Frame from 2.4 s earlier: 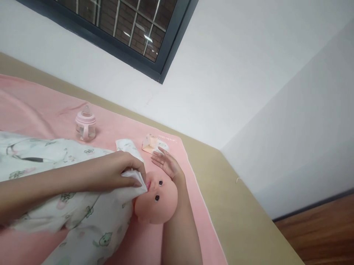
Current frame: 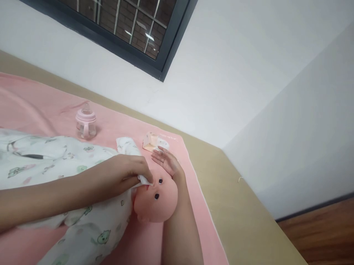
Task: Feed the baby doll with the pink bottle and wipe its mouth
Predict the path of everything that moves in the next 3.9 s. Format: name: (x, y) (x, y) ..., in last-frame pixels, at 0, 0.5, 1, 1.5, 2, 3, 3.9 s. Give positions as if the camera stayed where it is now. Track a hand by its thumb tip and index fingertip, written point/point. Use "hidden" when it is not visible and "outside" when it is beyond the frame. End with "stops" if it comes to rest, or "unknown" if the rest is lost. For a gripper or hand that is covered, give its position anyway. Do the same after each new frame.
white tissue: (143, 181) (143, 181) (144, 175) (137, 181) (138, 176) (144, 182) (141, 163)
left hand: (131, 175)/(149, 185) (132, 176)/(148, 186) (132, 170)/(149, 179) (126, 177)/(142, 189) (125, 173)/(143, 183) (134, 174)/(148, 186) (139, 160)/(148, 164)

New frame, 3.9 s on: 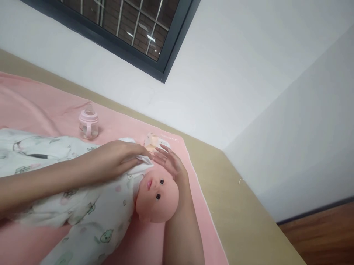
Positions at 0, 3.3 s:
white tissue: (143, 163) (158, 146)
right hand: (166, 150)/(160, 146) (181, 144)/(186, 137)

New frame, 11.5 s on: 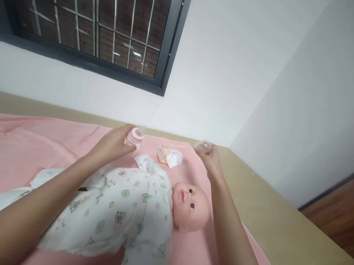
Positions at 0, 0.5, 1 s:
pink baby bottle: (133, 139) (111, 147) (112, 149)
clear bottle cap: (204, 147) (195, 169) (196, 170)
left hand: (133, 147)/(136, 134) (108, 150)/(114, 141) (109, 151)/(112, 141)
right hand: (197, 146)/(204, 141) (192, 170)/(201, 163) (191, 168)/(202, 163)

